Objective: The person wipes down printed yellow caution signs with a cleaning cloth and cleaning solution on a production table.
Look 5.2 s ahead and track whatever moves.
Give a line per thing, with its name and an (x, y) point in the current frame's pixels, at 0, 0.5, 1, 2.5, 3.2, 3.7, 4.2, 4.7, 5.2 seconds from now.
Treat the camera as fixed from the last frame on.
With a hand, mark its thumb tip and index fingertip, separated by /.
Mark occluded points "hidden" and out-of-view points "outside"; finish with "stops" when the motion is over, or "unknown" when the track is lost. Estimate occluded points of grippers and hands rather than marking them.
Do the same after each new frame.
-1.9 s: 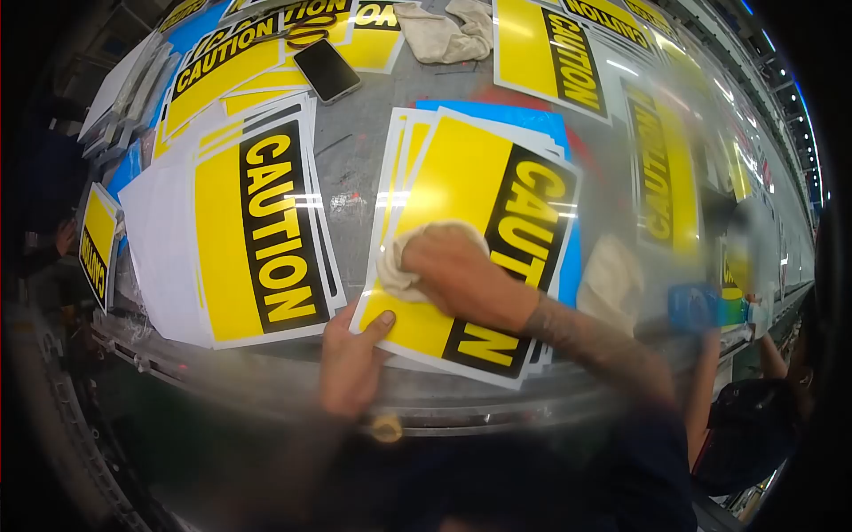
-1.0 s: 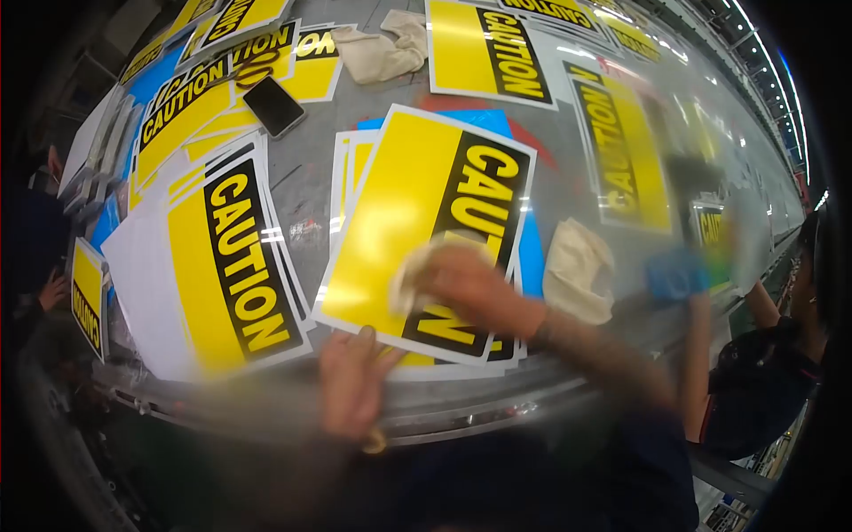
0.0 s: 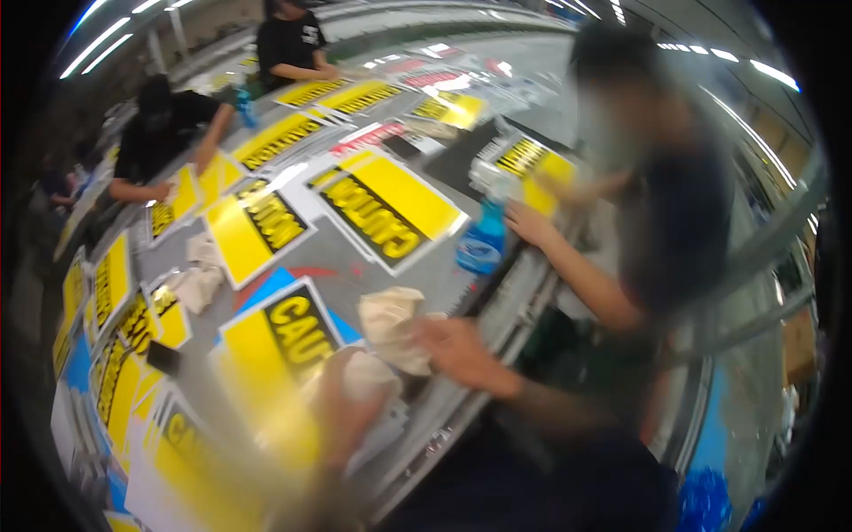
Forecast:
yellow caution sign: (286, 362) (286, 362) (286, 362) (286, 362) (286, 362) (295, 382) (294, 381) (303, 379) (308, 373)
white cleaning cloth: (362, 379) (316, 321) (337, 276) (323, 302) (320, 338) (315, 385) (298, 384) (256, 341) (239, 387)
blue spray bottle: (485, 239) (460, 234) (389, 271) (468, 247) stops
left hand: (383, 388)/(355, 354) (318, 300)/(312, 290) (280, 255)/(326, 241) (320, 276)/(324, 273) (247, 406)/(217, 389) (297, 473)/(263, 465) (264, 482)/(264, 465) (288, 452)/(288, 439) (293, 454)/(291, 444)
right hand: (412, 336)/(404, 332) (432, 220)/(425, 195) (382, 295)/(380, 265) (456, 199)/(461, 176) (306, 336)/(301, 324) (319, 380)/(295, 372) (304, 387)/(281, 366) (266, 352)/(250, 343) (252, 395)/(233, 394)

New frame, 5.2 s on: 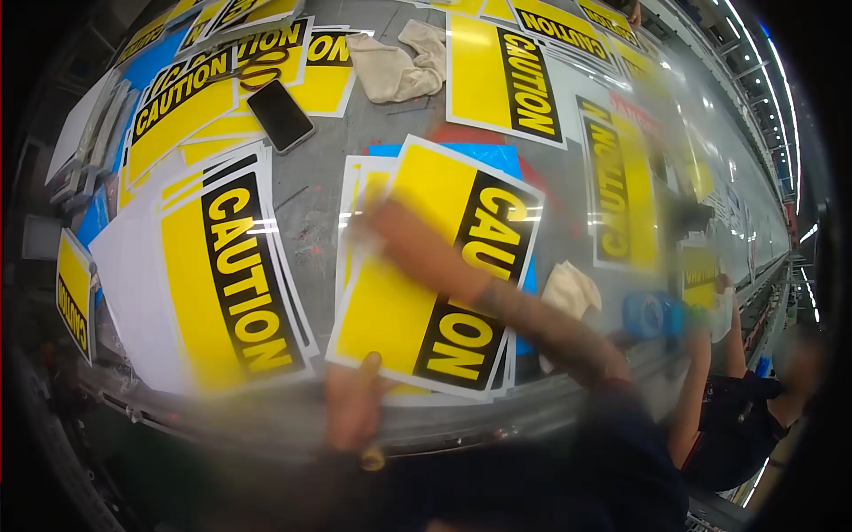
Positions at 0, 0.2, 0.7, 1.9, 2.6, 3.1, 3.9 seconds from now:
yellow caution sign: (439, 263) (430, 270) (416, 263) (409, 255) (404, 255) (403, 246) (406, 259)
white cleaning cloth: (366, 229) (441, 147) (494, 186) (433, 313) (490, 162) (409, 368) (456, 253)
left hand: (376, 354)/(373, 333) (363, 360)/(360, 343) (354, 357)/(352, 365) (383, 364)/(374, 336) (383, 366)/(376, 334) (358, 348)/(374, 325) (349, 365)/(347, 322)
right hand: (374, 248)/(352, 230) (441, 161)/(439, 137) (504, 195)/(497, 165) (449, 313)/(427, 298) (498, 171)/(498, 147) (406, 397)/(376, 375) (435, 280)/(426, 247)

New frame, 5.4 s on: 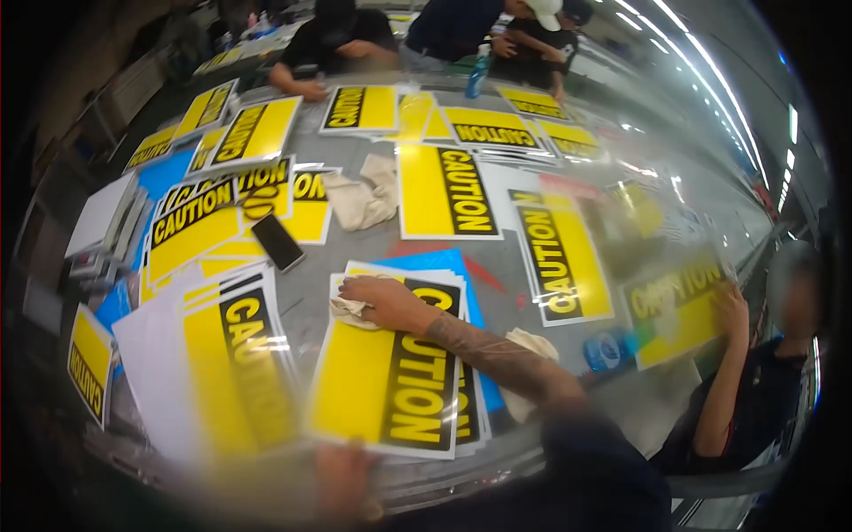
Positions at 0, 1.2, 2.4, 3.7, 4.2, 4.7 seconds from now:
yellow caution sign: (389, 366) (395, 378) (388, 370) (408, 365) stops
white cleaning cloth: (354, 306) (360, 276) (395, 283) (439, 319) (433, 340) (434, 341)
left hand: (362, 442)/(345, 416) (362, 447)/(345, 420) (368, 451)/(347, 421) (364, 458)/(344, 433) (371, 461)/(359, 420) (360, 463)/(363, 431)
right hand: (363, 312)/(345, 295) (349, 288)/(338, 271) (392, 290)/(381, 274) (440, 339)/(429, 307) (431, 357)/(415, 338) (429, 355)/(417, 338)

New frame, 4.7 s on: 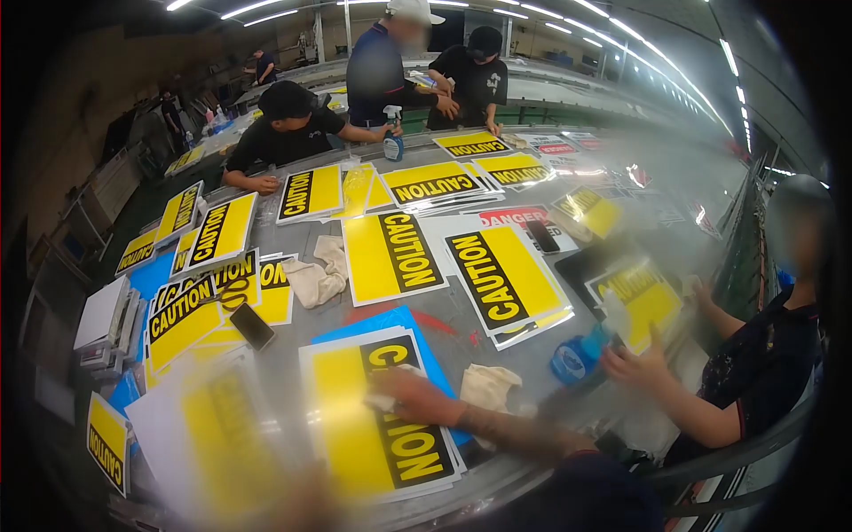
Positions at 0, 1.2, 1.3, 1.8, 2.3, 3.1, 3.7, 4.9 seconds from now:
white cleaning cloth: (389, 391) (342, 355) (331, 419) (327, 409) (362, 377) (368, 373) (351, 457) (372, 349)
left hand: (344, 505)/(339, 476) (347, 477)/(334, 461) (344, 474)/(330, 458) (347, 478)/(335, 463) (344, 477)/(333, 461) (344, 477)/(332, 461) (340, 475)/(330, 459) (350, 482)/(347, 463)
right hand: (388, 404)/(372, 390) (348, 367)/(337, 351) (337, 430)/(318, 418) (336, 413)/(312, 402) (361, 395)/(341, 383) (372, 390)/(352, 380) (363, 466)/(339, 458) (373, 364)/(357, 347)

